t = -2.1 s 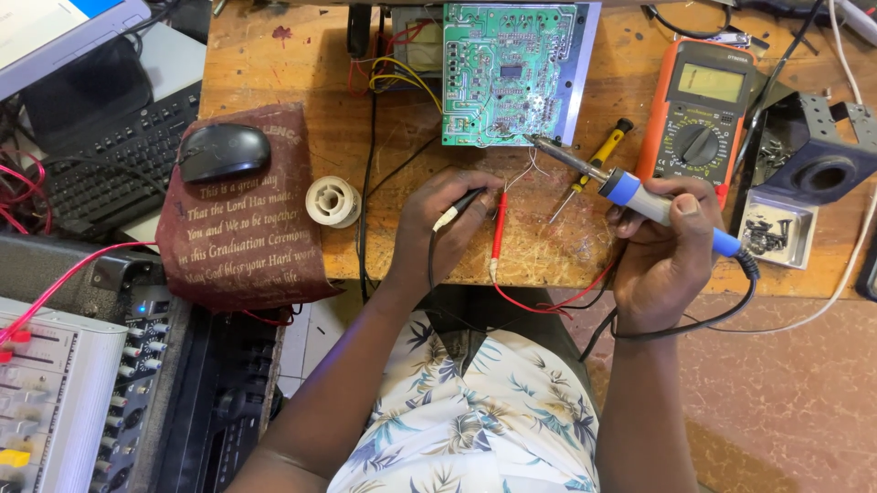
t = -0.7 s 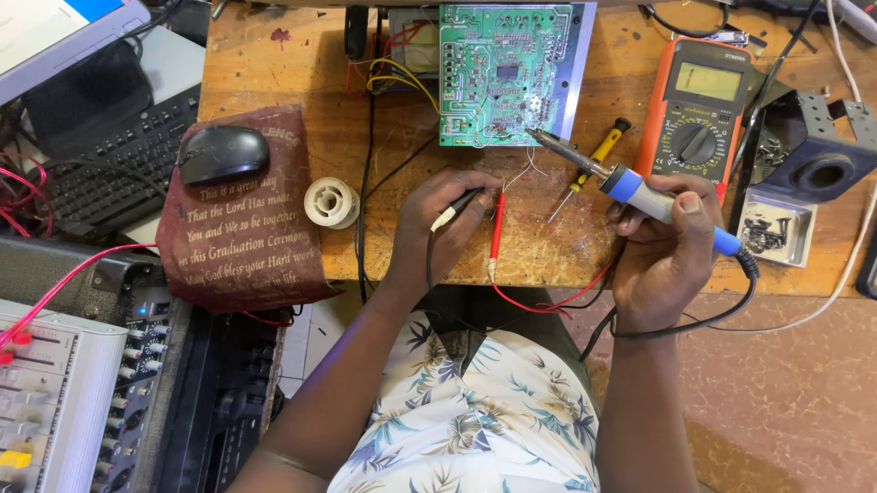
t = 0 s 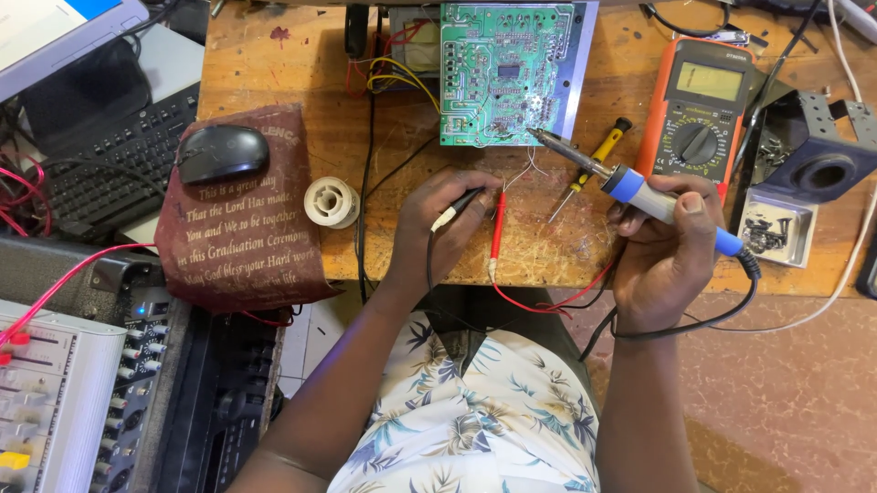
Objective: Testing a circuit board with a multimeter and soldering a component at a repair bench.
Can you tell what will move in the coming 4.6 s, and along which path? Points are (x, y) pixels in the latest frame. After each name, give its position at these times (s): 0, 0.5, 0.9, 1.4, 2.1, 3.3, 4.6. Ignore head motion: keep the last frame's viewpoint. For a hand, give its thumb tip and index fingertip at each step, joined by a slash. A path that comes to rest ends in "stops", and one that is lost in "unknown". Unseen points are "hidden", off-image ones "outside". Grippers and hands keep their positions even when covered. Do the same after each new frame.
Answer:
blue and grey soldering iron: (645, 199) (650, 197) (648, 198) (651, 198) (651, 199) (651, 198) (835, 223)
right hand: (689, 199)/(657, 192) (695, 199)/(664, 192) (690, 198)/(661, 191) (692, 198)/(663, 190) (690, 198)/(661, 193) (695, 196)/(662, 190) (815, 260)/(871, 210)

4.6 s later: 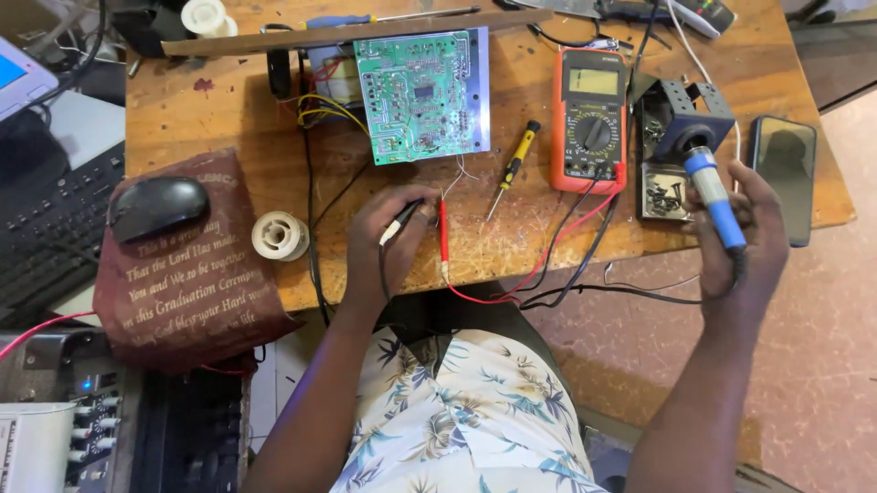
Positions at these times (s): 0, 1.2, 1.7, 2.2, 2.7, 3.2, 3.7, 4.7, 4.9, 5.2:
red multimeter probe: (444, 233) hidden (497, 200) (483, 206) (482, 209) (482, 208) (484, 201) (488, 174) stops
black multimeter probe with white tape: (400, 220) (384, 221) (374, 226) (380, 226) (383, 228) (383, 226) (377, 226) (403, 172) (404, 171) (410, 176)
left hand: (427, 209)/(437, 197) (414, 199)/(421, 185) (423, 202)/(418, 196) (425, 202)/(420, 199) (428, 202)/(425, 200) (427, 203)/(425, 199) (420, 200)/(424, 204) (434, 150)/(434, 129) stops
right hand: (701, 215)/(730, 168) (440, 242)/(438, 214) (500, 218)/(494, 188) (494, 193)/(470, 198) (490, 197)/(468, 207) (488, 197)/(467, 207) (493, 189)/(472, 194) (472, 166)/(475, 158) (473, 162)/(476, 158) (474, 158)/(477, 149)

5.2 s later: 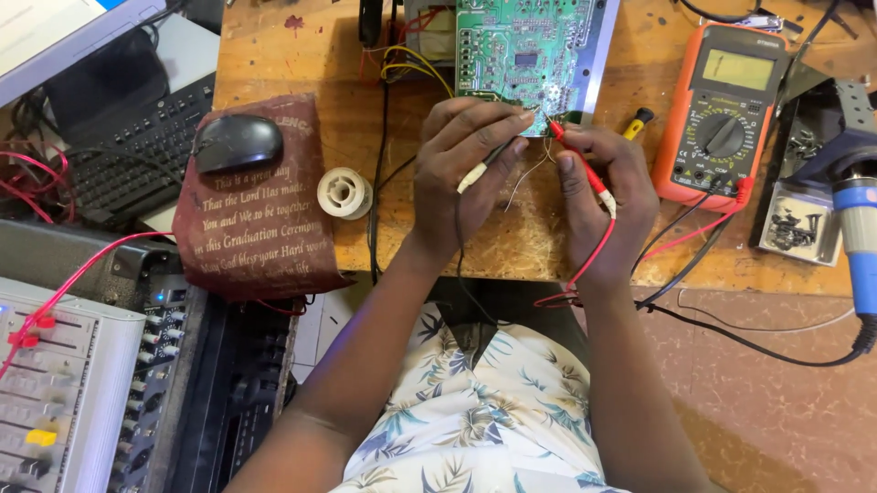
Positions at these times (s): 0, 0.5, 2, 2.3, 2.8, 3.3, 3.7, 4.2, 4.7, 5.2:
red multimeter probe: (582, 164) (583, 162) (579, 165) (596, 169) (590, 183) (589, 197) (608, 162) (639, 48) (621, 55) (626, 61)
black multimeter probe with white tape: (488, 160) (492, 159) (495, 159) (493, 160) (452, 164) (426, 160) (397, 172) (425, 206) (445, 200) (447, 197)
left hand: (528, 139)/(533, 116) (530, 139)/(531, 113) (528, 137)/(534, 114) (529, 138)/(534, 115) (486, 137)/(487, 112) (459, 131)/(461, 111) (429, 146)/(436, 129) (457, 181)/(475, 186) (475, 175)/(486, 181) (473, 172)/(488, 175)
right hand: (565, 150)/(572, 140) (566, 146)/(574, 135) (562, 147)/(567, 138) (583, 148)/(582, 141) (587, 164)/(581, 161) (591, 180)/(576, 173) (610, 145)/(607, 127) (618, 23)/(607, 23) (585, 32)/(599, 23) (585, 35)/(599, 28)

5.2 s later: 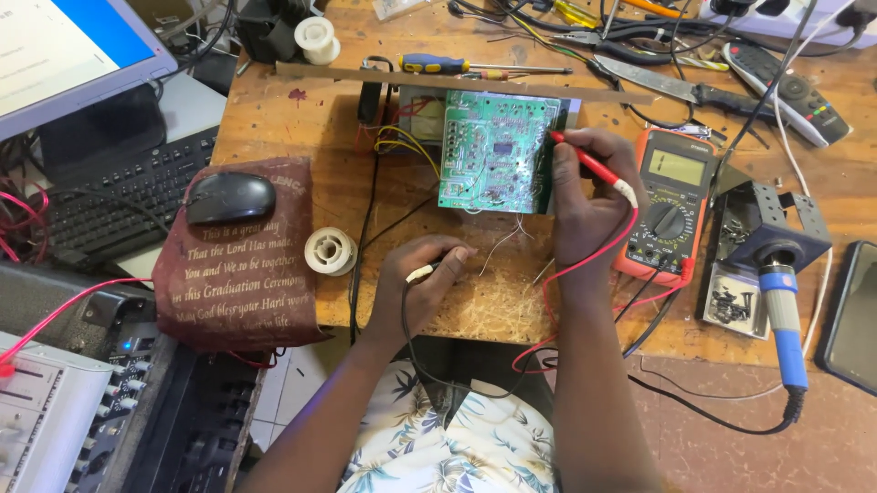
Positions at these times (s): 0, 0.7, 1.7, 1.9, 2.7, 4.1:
right hand: (559, 140)/(570, 135) (572, 139)/(580, 133) (572, 138)/(579, 133) (565, 138)/(574, 137) (574, 139)/(581, 139) (588, 137)/(589, 142)

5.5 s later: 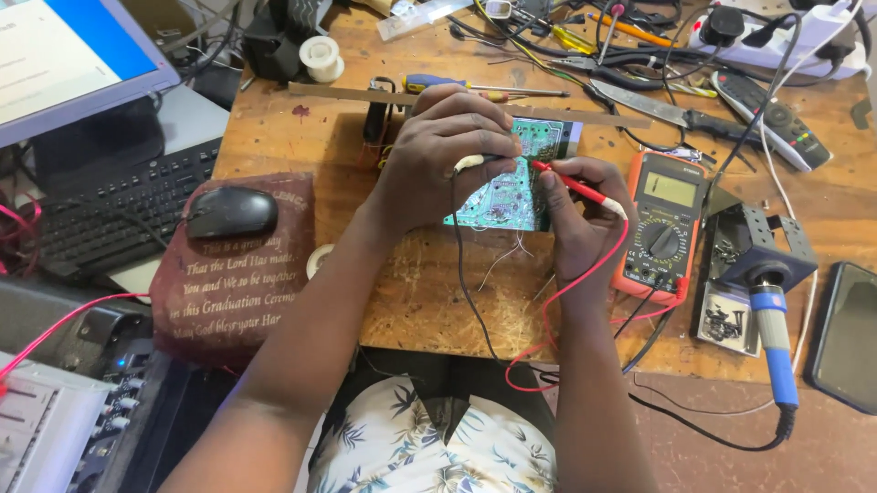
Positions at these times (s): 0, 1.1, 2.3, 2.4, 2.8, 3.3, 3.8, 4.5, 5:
right hand: (547, 172)/(559, 170) (545, 173)/(558, 170) (548, 169)/(558, 167) (550, 169)/(559, 166) (545, 171)/(555, 172) (546, 175)/(555, 174) (546, 176)/(555, 175) (572, 160)/(569, 148) (575, 162)/(568, 150)

